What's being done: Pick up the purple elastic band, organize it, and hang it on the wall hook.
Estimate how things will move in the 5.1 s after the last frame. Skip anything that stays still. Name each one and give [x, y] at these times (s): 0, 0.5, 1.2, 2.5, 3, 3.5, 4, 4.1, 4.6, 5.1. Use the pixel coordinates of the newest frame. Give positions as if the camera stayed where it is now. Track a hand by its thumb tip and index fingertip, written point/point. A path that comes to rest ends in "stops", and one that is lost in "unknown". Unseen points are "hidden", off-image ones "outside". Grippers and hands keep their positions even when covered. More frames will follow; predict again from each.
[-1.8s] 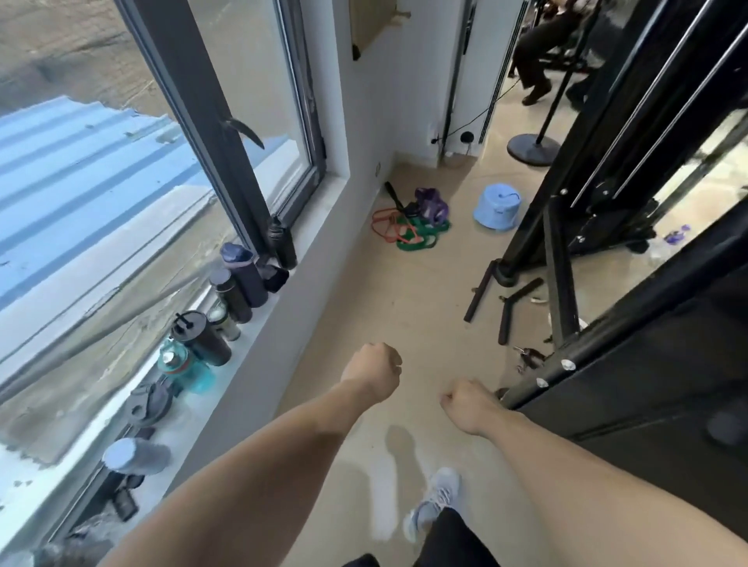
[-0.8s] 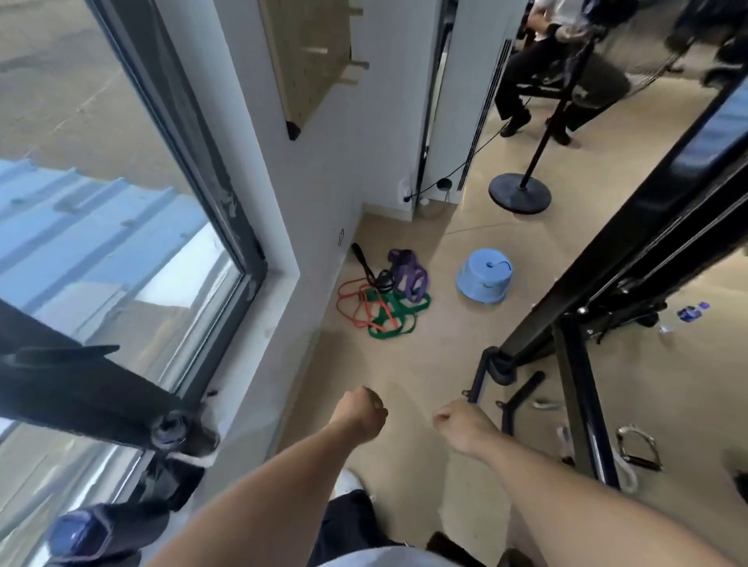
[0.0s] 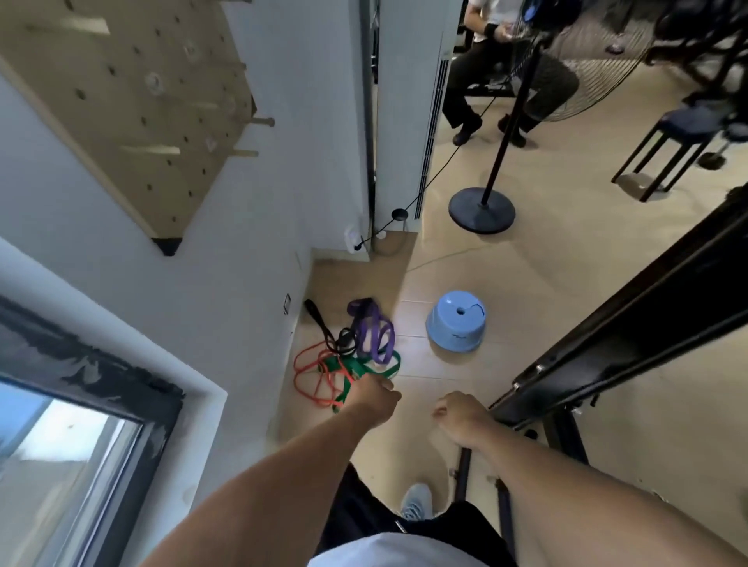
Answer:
purple elastic band: [373, 331] [373, 331] [373, 331] [373, 331] [373, 331] [373, 328] [367, 315] [361, 307] [338, 302] [349, 321]
left hand: [396, 394]/[392, 389] [420, 327]/[415, 327] [383, 264]/[381, 261] [385, 277]/[382, 288] [373, 318]/[369, 327] [364, 315]/[349, 323] [379, 311]/[363, 315] [375, 304]/[356, 309] [334, 302]/[340, 298] [333, 319]/[333, 314]
right hand: [440, 414]/[440, 419] [454, 339]/[455, 344] [425, 255]/[424, 252] [391, 242]/[388, 252] [385, 315]/[382, 320] [389, 338]/[377, 343] [371, 316]/[361, 318] [365, 304]/[357, 306] [342, 292]/[344, 290] [352, 318]/[328, 318]

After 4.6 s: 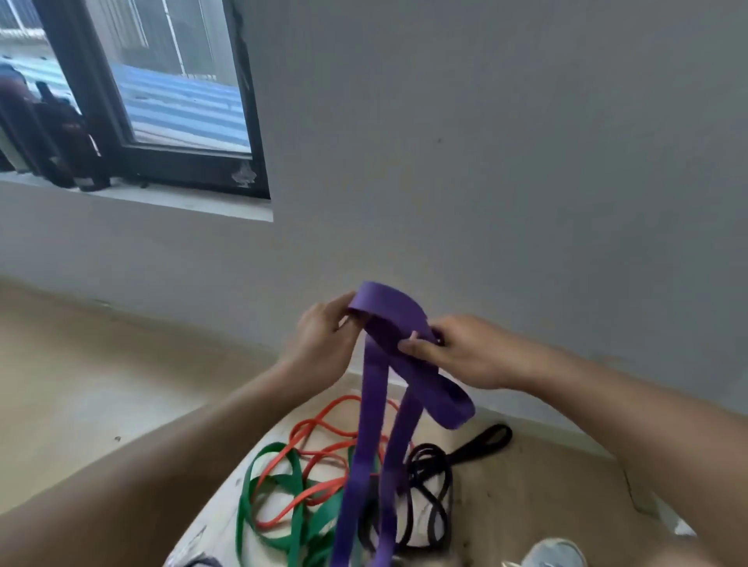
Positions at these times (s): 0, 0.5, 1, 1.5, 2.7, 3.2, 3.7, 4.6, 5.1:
purple elastic band: [395, 357] [358, 407] [353, 394] [349, 445] [335, 408] [309, 413] [322, 401] [315, 415] [330, 415]
left hand: [364, 311]/[376, 326] [333, 326]/[349, 329] [234, 286]/[250, 279] [355, 431]/[350, 352] [364, 410]/[354, 355] [334, 329]/[330, 317] [319, 296]/[305, 304] [222, 279]/[227, 299] [276, 304]/[267, 307]
right hand: [398, 337]/[422, 364] [350, 400]/[367, 350] [371, 456]/[384, 444] [333, 399]/[335, 373] [341, 384]/[333, 357] [343, 419]/[345, 400] [334, 411]/[320, 384] [319, 459]/[335, 446] [352, 454]/[352, 438]

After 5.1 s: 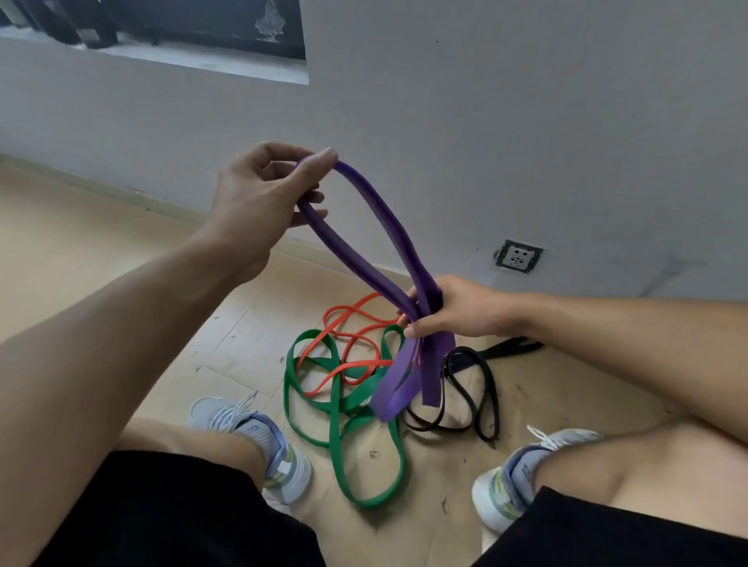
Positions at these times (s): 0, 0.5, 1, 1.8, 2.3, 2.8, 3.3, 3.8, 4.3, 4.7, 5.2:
purple elastic band: [392, 286] [417, 334] [392, 333] [386, 303] [380, 307] [397, 287] [394, 292] [382, 299] [400, 295] [394, 298] [398, 302]
left hand: [330, 156]/[318, 163] [392, 257]/[364, 185] [412, 325]/[393, 292] [388, 289]/[368, 282] [401, 268]/[376, 263] [395, 267]/[377, 256] [403, 264]/[382, 251] [400, 252]/[384, 248] [402, 268]/[388, 254] [402, 256]/[387, 244] [403, 278]/[385, 268]
right hand: [403, 334]/[402, 320] [407, 321]/[414, 310] [407, 323]/[407, 278] [406, 289]/[396, 260] [416, 304]/[392, 286] [428, 302]/[412, 286] [420, 325]/[410, 299] [411, 319]/[401, 289] [415, 280]/[404, 240] stops

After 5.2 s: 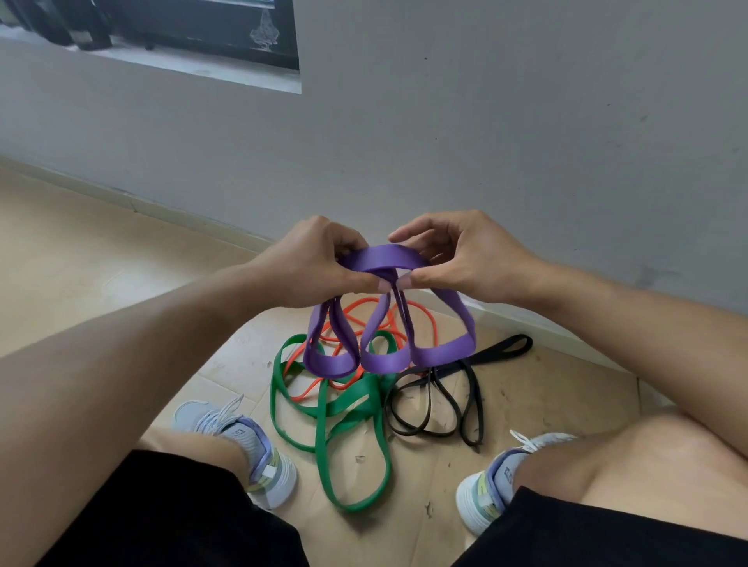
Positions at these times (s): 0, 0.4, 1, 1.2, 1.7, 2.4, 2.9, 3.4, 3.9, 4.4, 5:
purple elastic band: [383, 306] [378, 309] [380, 303] [410, 279] [479, 231] [745, 83] outside [504, 284] [548, 285] [569, 259] outside
left hand: [389, 283]/[372, 273] [389, 283]/[375, 269] [399, 263]/[386, 243] [402, 246]/[387, 207] [496, 84]/[490, 60] outside outside [521, 214]/[506, 194] [535, 203]/[560, 173] [571, 164]/[589, 134] unknown
right hand: [401, 283]/[394, 243] [397, 282]/[394, 245] [400, 277]/[414, 247] [420, 243]/[435, 215] [512, 126]/[545, 94] outside outside [527, 249]/[547, 226] [565, 239]/[593, 218] [603, 178]/[633, 147] unknown

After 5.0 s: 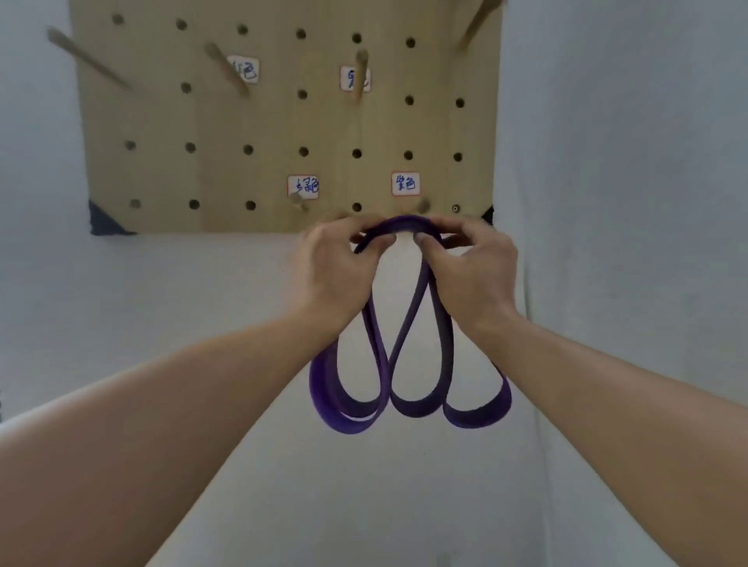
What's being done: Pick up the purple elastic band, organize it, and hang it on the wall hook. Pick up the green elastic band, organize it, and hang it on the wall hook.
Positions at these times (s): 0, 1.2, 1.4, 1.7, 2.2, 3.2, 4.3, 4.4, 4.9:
purple elastic band: [403, 327] [411, 278] [405, 273] [405, 273] hidden hidden hidden hidden hidden
left hand: [389, 228]/[387, 214] [387, 237]/[400, 223] [380, 302]/[370, 237] [321, 552]/[303, 461] outside outside outside outside outside
right hand: [421, 235]/[423, 217] [418, 232]/[415, 210] [426, 260]/[430, 251] [347, 455]/[346, 424] outside outside outside outside outside

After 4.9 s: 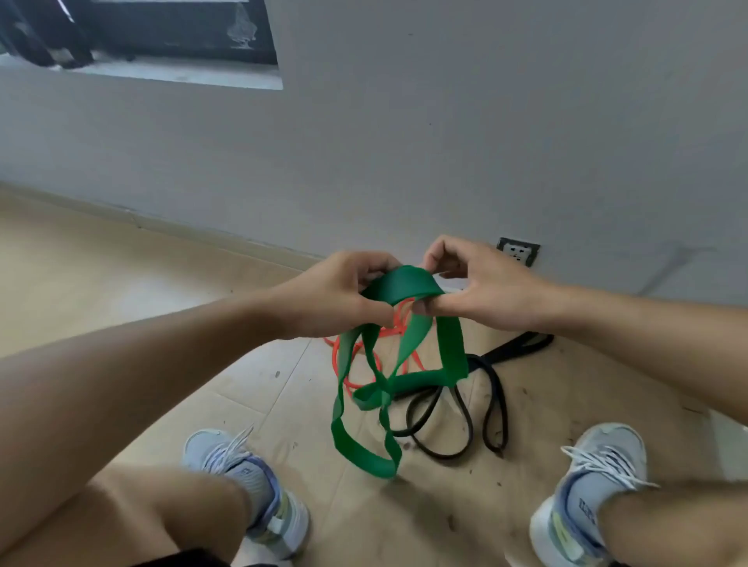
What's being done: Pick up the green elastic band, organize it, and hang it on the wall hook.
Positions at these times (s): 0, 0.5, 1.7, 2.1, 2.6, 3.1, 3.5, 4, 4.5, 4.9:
green elastic band: [392, 357] [405, 370] [433, 362] [441, 364] [421, 349] [426, 342] [430, 338] [442, 314] [400, 371] [379, 384]
left hand: [392, 321]/[410, 294] [406, 321]/[417, 288] [444, 263]/[431, 245] [457, 257]/[434, 241] [444, 209]/[413, 214] [443, 219]/[411, 217] [375, 198]/[366, 209] [372, 353]/[378, 261] [425, 350]/[412, 302] [406, 356]/[387, 337]
right hand: [412, 307]/[424, 277] [430, 315]/[427, 281] [441, 269]/[439, 216] [408, 339]/[409, 312] [381, 352]/[402, 302] [415, 338]/[398, 296] [415, 364]/[414, 331] [429, 319]/[418, 278] [412, 356]/[413, 298] [406, 381]/[399, 338]

